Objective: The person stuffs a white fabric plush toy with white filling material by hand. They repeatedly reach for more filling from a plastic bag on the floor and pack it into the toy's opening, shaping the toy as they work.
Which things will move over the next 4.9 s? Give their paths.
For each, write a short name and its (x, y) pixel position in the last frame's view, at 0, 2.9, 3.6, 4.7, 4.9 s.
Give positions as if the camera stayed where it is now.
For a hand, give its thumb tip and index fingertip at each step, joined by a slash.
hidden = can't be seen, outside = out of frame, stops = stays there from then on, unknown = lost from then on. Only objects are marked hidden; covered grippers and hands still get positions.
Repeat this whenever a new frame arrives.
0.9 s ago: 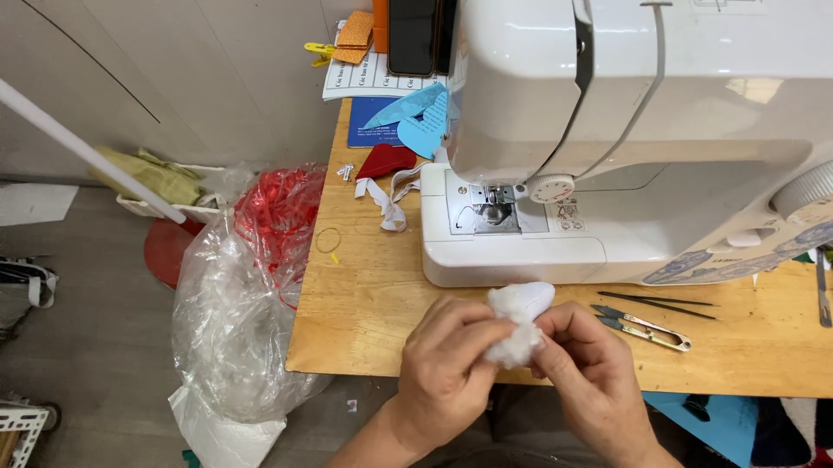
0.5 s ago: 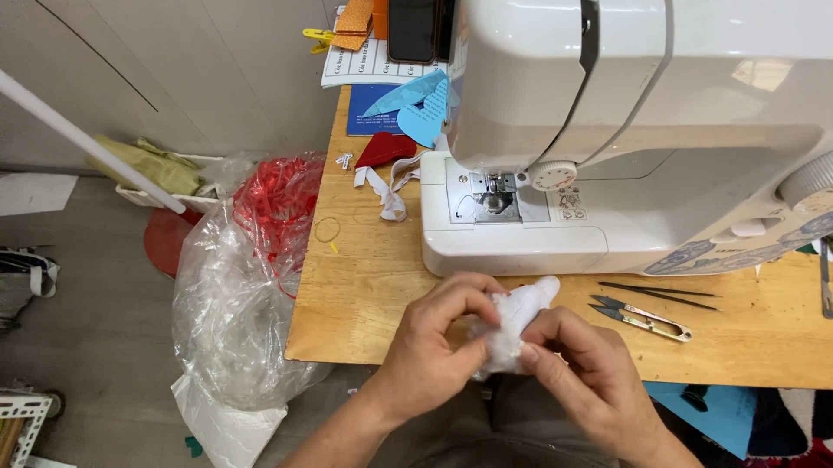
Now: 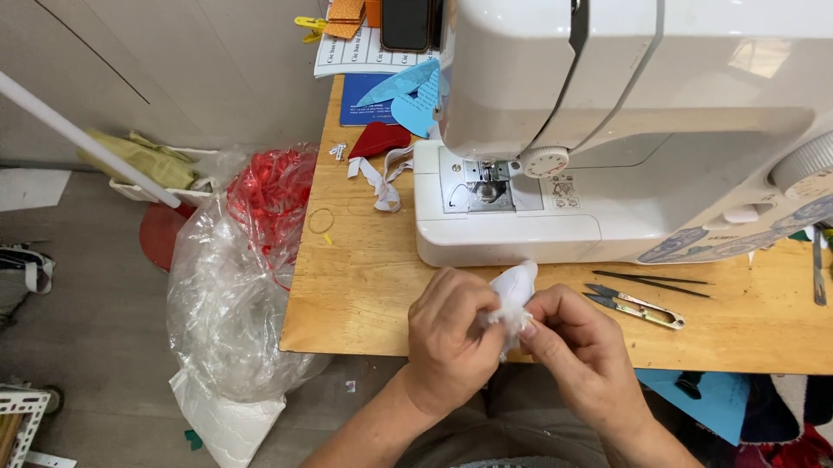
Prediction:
white fabric plush toy: (515, 286) (502, 304) (507, 284) (504, 272) (508, 272)
clump of white filling: (510, 322) (490, 361) (492, 334) (495, 320) (502, 323)
left hand: (499, 304)/(489, 309) (484, 339)/(479, 288) (508, 332)/(495, 278) (493, 311)/(463, 295) (499, 316)/(492, 316)
right hand: (523, 327)/(523, 333) (603, 406)/(595, 391) (514, 335)/(522, 332) (516, 324)/(524, 329) (517, 320)/(525, 326)

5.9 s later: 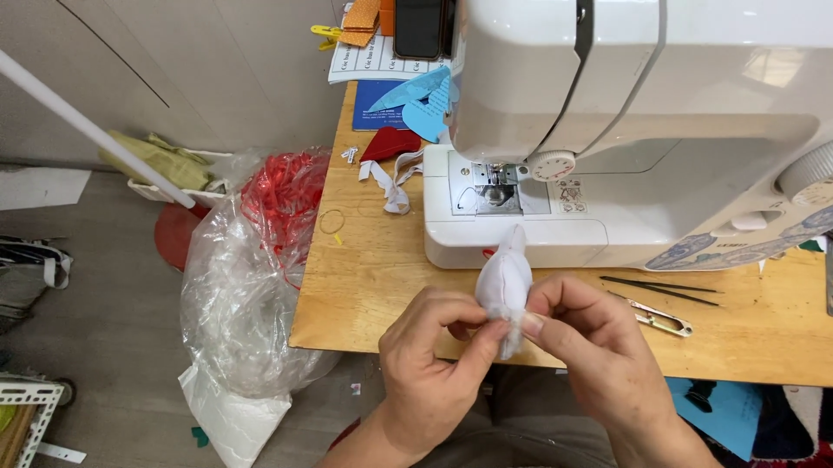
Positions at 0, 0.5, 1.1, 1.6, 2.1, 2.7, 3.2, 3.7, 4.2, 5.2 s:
white fabric plush toy: (504, 278) (516, 281) (514, 279) (490, 346) (515, 340) (529, 329) (523, 338) (530, 319) (535, 335) (536, 317)
left hand: (500, 318)/(481, 319) (540, 351)/(510, 339) (525, 336)/(508, 324) (515, 363)/(489, 319) (512, 377)/(492, 341) (497, 349)/(495, 327) (505, 366)/(488, 353) (509, 348)/(502, 326) (522, 379)/(490, 375) (512, 337)/(517, 305)
right hand: (527, 318)/(536, 331) (522, 332)/(531, 344) (532, 330)/(537, 341) (521, 328)/(531, 325) (531, 356)/(511, 325) (536, 353)/(527, 310) (535, 354)/(516, 313) (546, 315)/(530, 289) (544, 313)/(532, 298) (540, 336)/(533, 306)

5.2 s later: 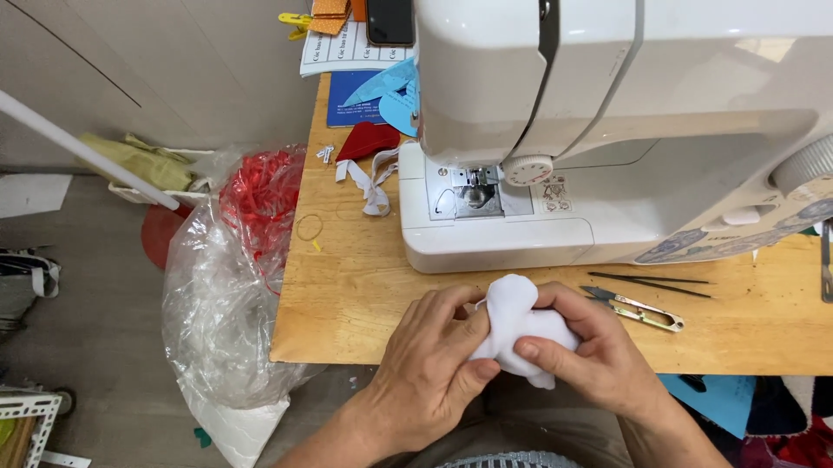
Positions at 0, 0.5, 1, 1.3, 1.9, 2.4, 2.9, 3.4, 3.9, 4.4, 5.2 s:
white fabric plush toy: (518, 326) (481, 328) (492, 313) (510, 294) (497, 315) (491, 315) (498, 313) (499, 315) (488, 312) (508, 311) (492, 305)
clump of white filling: hidden hidden hidden hidden hidden hidden hidden (214, 316) (283, 340) (473, 373) (457, 326)
left hand: (488, 358)/(497, 316) (450, 321)/(454, 325) (473, 337)/(472, 345) (313, 365)/(326, 356) (290, 308)/(307, 299) (278, 310)/(265, 306) (263, 301)/(274, 308) (216, 319)/(193, 306) (269, 346)/(271, 319) (465, 373)/(472, 330) (467, 389)/(476, 331)
right hand: (524, 343)/(517, 310) (488, 347)/(499, 301) (492, 343)/(504, 341) (515, 311)/(531, 318) (550, 315)/(547, 315) (540, 313)/(547, 317) (544, 310)/(550, 322) (548, 319)/(550, 326) (535, 322)/(536, 326) (517, 367)/(519, 368) (487, 339)/(497, 349)

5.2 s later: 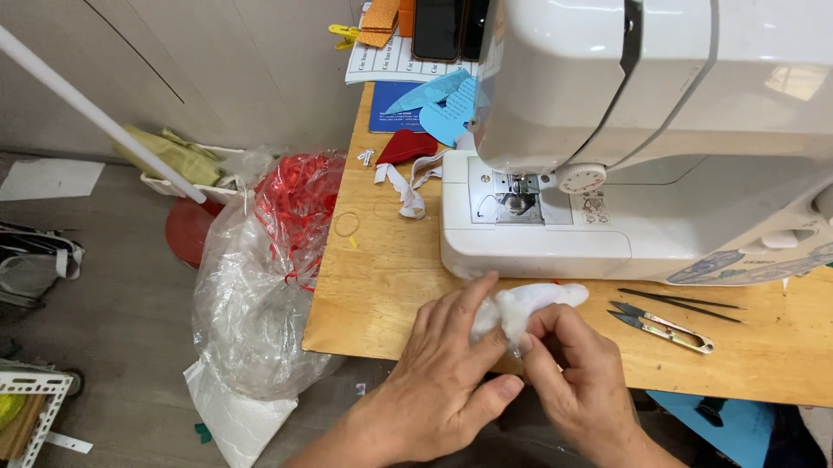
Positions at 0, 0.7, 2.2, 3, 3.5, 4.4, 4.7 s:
white fabric plush toy: (534, 304) (525, 303) (536, 298) (518, 314) (538, 306) stops
clump of white filling: (501, 320) (498, 321) (520, 340) (516, 338) (534, 335) (530, 329) (537, 335)
left hand: (512, 380)/(518, 328) (492, 327)/(497, 329) (496, 347)/(521, 324) (503, 329)/(498, 304) (505, 379)/(533, 324) (508, 358)/(528, 337) (524, 370)/(544, 329)
right hand: (524, 339)/(534, 349) (519, 344)/(528, 354) (544, 345)/(546, 351) (525, 360)/(537, 369) (536, 351)/(545, 360) (541, 352)/(548, 361) (547, 342)/(553, 352)

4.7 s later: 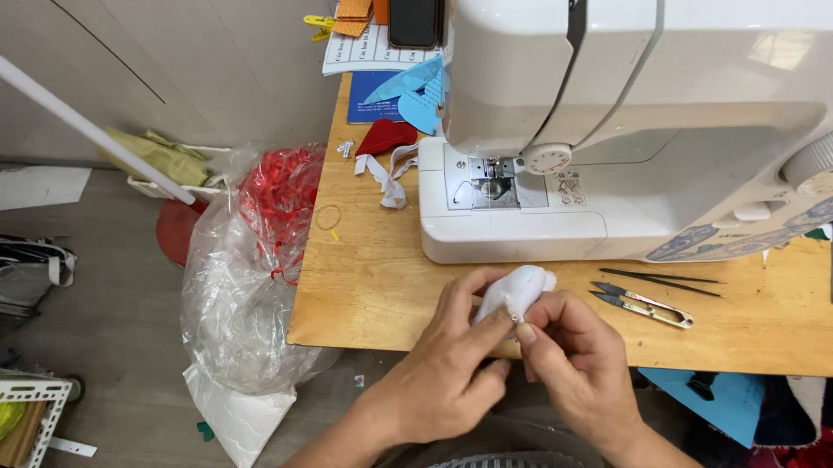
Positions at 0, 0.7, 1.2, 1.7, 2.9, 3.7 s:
white fabric plush toy: (515, 291) (514, 294) (517, 290) (517, 294) (525, 327) (547, 320)
left hand: (499, 354)/(518, 313) (487, 340)/(505, 321) (502, 325)/(478, 304) (507, 332)/(506, 311) (509, 349)/(485, 337) (516, 358)/(542, 321)
right hand: (523, 326)/(529, 335) (522, 331)/(529, 342) (528, 327)/(535, 338) (526, 329)/(536, 344) (506, 356)/(504, 314) (525, 356)/(515, 307)

